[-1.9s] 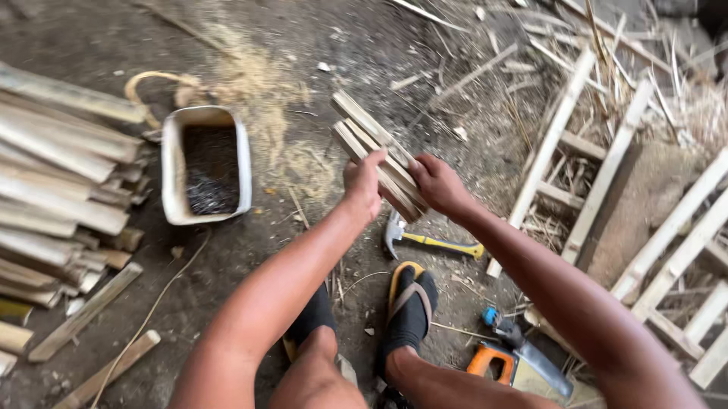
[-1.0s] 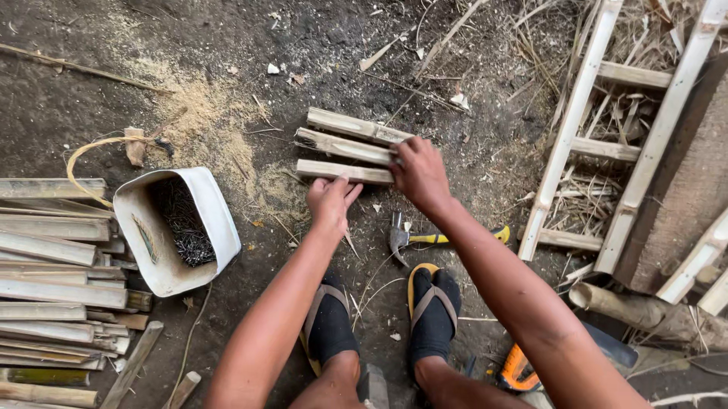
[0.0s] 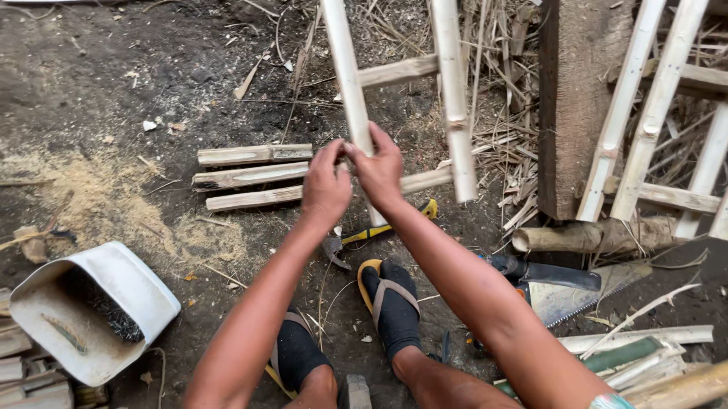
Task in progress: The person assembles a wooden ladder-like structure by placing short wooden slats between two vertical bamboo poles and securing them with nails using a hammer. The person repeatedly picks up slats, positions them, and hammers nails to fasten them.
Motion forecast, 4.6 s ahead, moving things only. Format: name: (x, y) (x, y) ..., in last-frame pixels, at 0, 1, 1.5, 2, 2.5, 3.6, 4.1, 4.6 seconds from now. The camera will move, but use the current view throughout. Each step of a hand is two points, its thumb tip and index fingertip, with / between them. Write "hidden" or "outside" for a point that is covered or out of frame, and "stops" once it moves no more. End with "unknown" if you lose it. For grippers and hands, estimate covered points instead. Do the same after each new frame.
ladder-like bamboo frame: (398, 72) (375, 95) stops
long split bamboo strip: hidden hidden hidden outside outside (263, 138) (318, 89) (358, 89)
left hand: (343, 165)/(338, 142) outside outside outside (68, 401)/(81, 379) (269, 235)/(273, 221) (317, 179)/(311, 165) (363, 184)/(360, 170)
right hand: (348, 148)/(363, 125) (157, 400)/(155, 398) outside outside (128, 330)/(126, 325) (389, 219)/(391, 214) (366, 247)/(370, 244) (396, 204)/(392, 201)

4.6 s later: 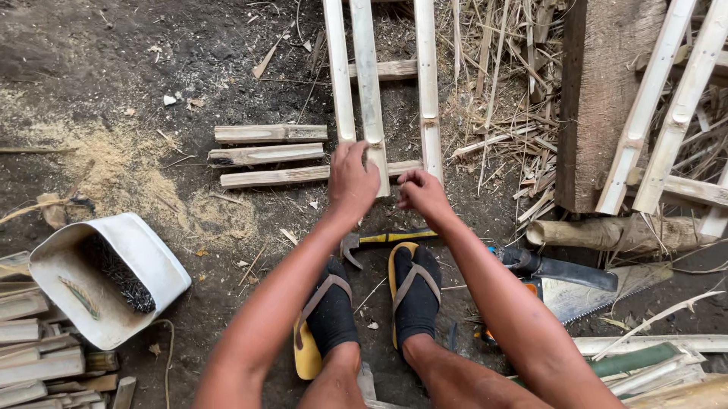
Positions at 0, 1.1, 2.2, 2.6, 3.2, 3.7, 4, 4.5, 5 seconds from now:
long split bamboo strip: (366, 66) (363, 71) (359, 76) (359, 76) (360, 80) (359, 81) (363, 80) (345, 74) (345, 74)
small metal nail: hidden hidden (371, 187) (368, 190) (373, 187) (372, 186) (374, 185) (345, 181) hidden
left hand: (370, 164)/(367, 150) (372, 138)/(365, 102) (370, 142)/(364, 107) (370, 142)/(364, 108) (370, 141)/(364, 106) (371, 140)/(365, 106) (371, 140)/(367, 106) (343, 183)/(341, 176) (281, 220)/(268, 212)
right hand: (404, 187)/(400, 183) (374, 196)/(379, 201) (373, 186)/(373, 192) (370, 188)/(370, 195) (379, 188)/(378, 192) (375, 187)/(375, 192) (383, 187)/(382, 192) (346, 186)/(344, 184) (330, 204)/(341, 173)

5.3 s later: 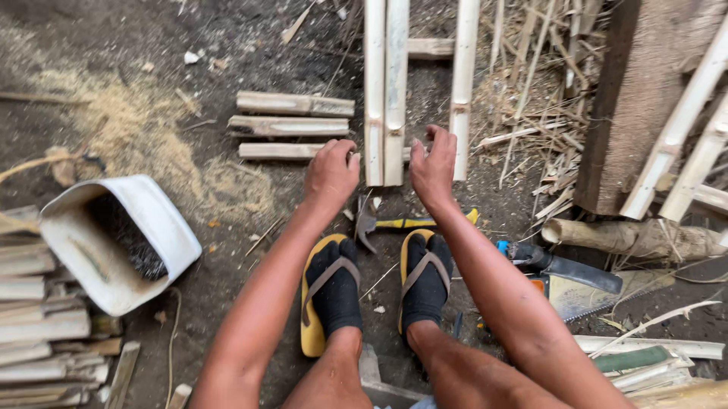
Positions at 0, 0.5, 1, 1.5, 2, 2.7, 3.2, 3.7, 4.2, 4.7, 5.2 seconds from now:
short pale bamboo slat: (296, 105) (296, 105) (296, 105) (296, 105) (296, 105) (296, 105) (296, 105) (296, 105) (296, 105) (296, 105) (306, 87)
short bamboo slat with a dark end: (289, 126) (289, 126) (289, 126) (289, 126) (289, 126) (368, 116) (371, 120) (375, 117) (368, 121) (369, 120) (355, 102)
short pale bamboo slat: (293, 151) (293, 151) (293, 151) (293, 151) (293, 151) (349, 142) (364, 148) (369, 146) (370, 156) (368, 169) (368, 169)
ladder-like bamboo frame: (422, 49) (422, 49) (476, 53) (540, 70) (540, 70) (540, 70) (542, 72) (472, 75) stops
long split bamboo strip: (397, 48) (399, 20) (388, 24) (409, 42) (411, 41) (389, 35) (403, 38) (403, 38) (395, 56) (371, 61) (371, 61)
left hand: (355, 156)/(352, 156) (370, 112)/(369, 109) (363, 128)/(359, 124) (384, 125)/(389, 123) (236, 127)/(216, 114) (340, 135)/(315, 113) (346, 135)/(341, 114) (341, 136)/(337, 121) (349, 166)/(351, 154) (337, 139)/(333, 123) (286, 120)/(285, 97)
right hand: (415, 141)/(430, 128) (405, 127)/(406, 114) (402, 148)/(418, 137) (426, 148)/(446, 126) (416, 141)/(419, 134) (408, 134)/(407, 128) (470, 135)/(505, 118) (414, 144)/(437, 122) (386, 153)/(408, 136) (405, 133)/(405, 107) (403, 110)/(399, 83)

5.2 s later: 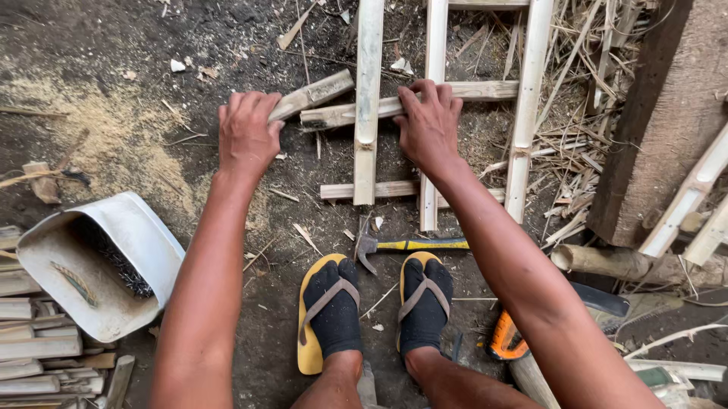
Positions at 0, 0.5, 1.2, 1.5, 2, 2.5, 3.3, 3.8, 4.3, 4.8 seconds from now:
short pale bamboo slat: (301, 99) (329, 29) outside stops
short bamboo slat with a dark end: (355, 112) (358, 108) (358, 108) (358, 108) (358, 112) (368, 60) (349, 199) (357, 189) (371, 183) (371, 183)
short pale bamboo slat: (373, 190) (373, 190) (373, 190) (373, 190) (300, 165) (360, 85) (353, 89) stops
long split bamboo strip: (369, 62) (412, 33) (364, 42) (390, 33) (306, 31) (377, 1) (325, 49) (323, 64) (313, 64) (319, 66)
left hand: (278, 127)/(277, 102) (300, 48)/(303, 30) (308, 140)/(293, 105) (351, 167)/(344, 135) (271, 174)/(275, 162) (332, 90)/(339, 78) (313, 207)/(294, 173) (295, 182)/(300, 182) (282, 188)/(274, 181) (142, 250)/(137, 242)
right hand: (406, 119)/(403, 90) (402, 129)/(434, 78) (364, 156)/(391, 112) (394, 150)/(424, 109) (387, 117)/(380, 87) (402, 79)/(416, 54) (364, 176)/(385, 151) (326, 149)/(330, 141) (324, 146)/(330, 141) (267, 264)/(271, 255)

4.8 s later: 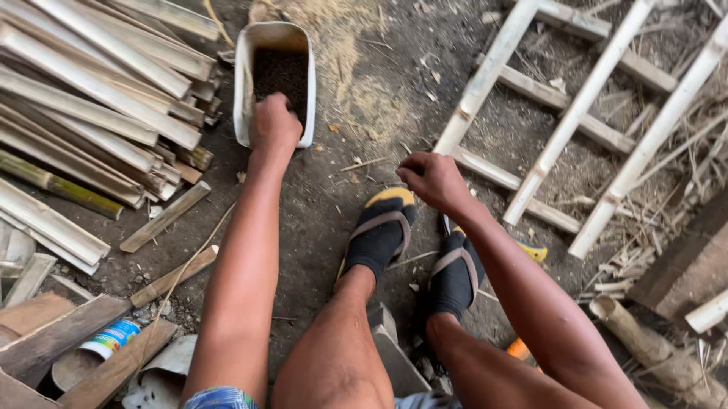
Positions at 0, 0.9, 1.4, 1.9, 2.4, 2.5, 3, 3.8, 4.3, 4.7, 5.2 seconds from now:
long split bamboo strip: (491, 66) (491, 66) (499, 79) (496, 74) (498, 73) (496, 76) (488, 76) (494, 74) stops
claw hammer with yellow and black handle: (489, 239) (502, 235) (508, 195) (496, 177) (497, 198) (491, 200) (480, 148) (488, 142) stops
left hand: (287, 113)/(286, 105) (454, 157)/(455, 150) (460, 147)/(460, 144) (462, 143)/(456, 141) (455, 168)/(442, 146) (452, 171)/(437, 149) (452, 171)/(431, 147) (454, 169)/(432, 148) (457, 171)/(430, 145) (453, 172)/(434, 148) (452, 170)/(435, 148)
right hand: (400, 175)/(401, 172) (482, 232)/(493, 218) (499, 213)/(499, 211) (493, 198)/(494, 196) (494, 220)/(500, 219) (488, 222)/(500, 218) (478, 175)/(490, 167) stops

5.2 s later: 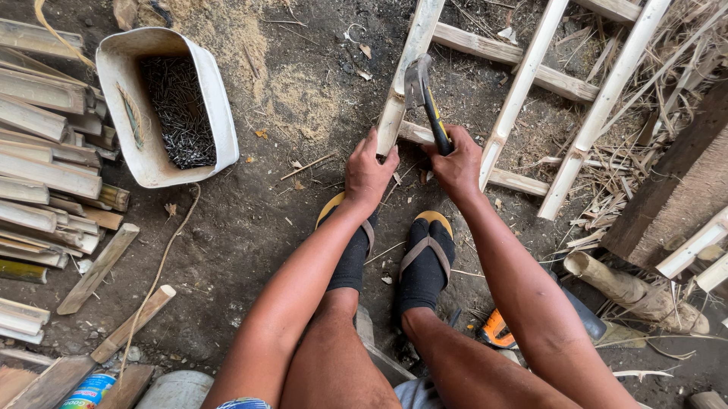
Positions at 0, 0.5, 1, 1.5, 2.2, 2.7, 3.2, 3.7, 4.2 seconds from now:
long split bamboo strip: (422, 31) (420, 30) (418, 28) (421, 27) (420, 29) (413, 30) (400, 23) (430, 27) (430, 27)
claw hammer with yellow and black handle: (432, 111) (434, 146) (443, 157) (429, 153) (418, 158) (428, 151) (406, 147) (360, 155) (412, 156)
left hand: (394, 148)/(372, 126) (393, 149)/(371, 127) (394, 148)/(371, 127) (391, 146)/(372, 126) (391, 146)/(370, 124) (388, 145)/(367, 126) (377, 144)/(352, 125) (212, 125)/(200, 121) (170, 105)/(175, 122)
right hand: (425, 146)/(437, 133) (436, 171)/(438, 177) (446, 185)/(439, 190) (431, 173)/(429, 184) (425, 173)/(430, 186) (435, 181)/(433, 189) (412, 171)/(419, 179) (373, 184)/(382, 191) (421, 190)/(419, 200)

